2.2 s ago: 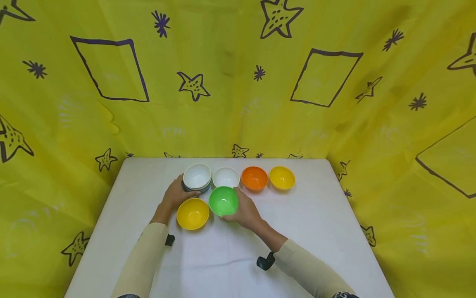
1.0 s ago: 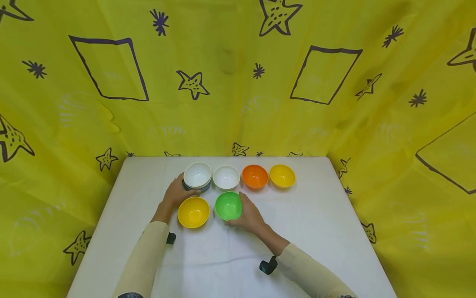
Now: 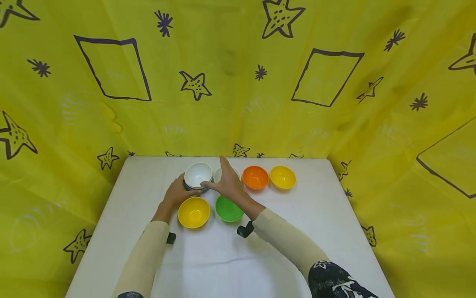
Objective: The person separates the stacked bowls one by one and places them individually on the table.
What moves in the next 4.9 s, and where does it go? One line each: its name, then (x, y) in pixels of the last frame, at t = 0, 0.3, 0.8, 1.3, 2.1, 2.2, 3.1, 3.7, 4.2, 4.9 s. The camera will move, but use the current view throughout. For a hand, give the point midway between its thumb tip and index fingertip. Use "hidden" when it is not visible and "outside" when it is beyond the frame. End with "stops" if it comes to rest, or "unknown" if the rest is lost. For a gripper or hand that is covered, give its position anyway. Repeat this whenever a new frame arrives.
white bowl: (198, 175) (198, 175) (197, 175) (196, 175) (196, 173) (196, 173) (209, 172) (236, 181) (258, 197) (262, 204)
right hand: (215, 169) (208, 163) (202, 167) (202, 175) (202, 177) (202, 176) (214, 176) (240, 184) (263, 198) (266, 208)

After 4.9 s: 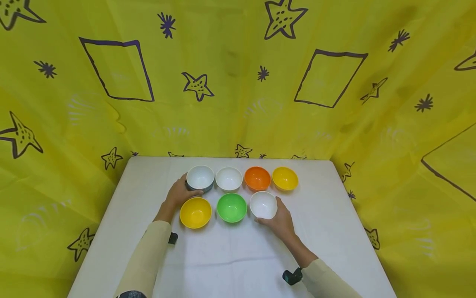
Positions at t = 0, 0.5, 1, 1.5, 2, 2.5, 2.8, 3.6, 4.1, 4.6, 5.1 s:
right hand: (268, 209) (269, 209) (268, 200) (249, 185) (231, 172) (218, 167) (215, 169) (207, 178) (206, 180) (206, 178) (208, 175)

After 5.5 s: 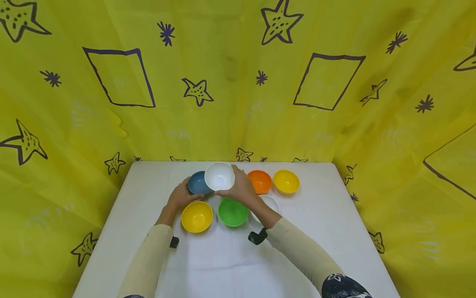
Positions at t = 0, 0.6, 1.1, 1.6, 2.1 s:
white bowl: (219, 177) (262, 189) (293, 202) (295, 213) (294, 213)
right hand: (225, 180) (268, 192) (298, 206) (301, 218) (302, 217)

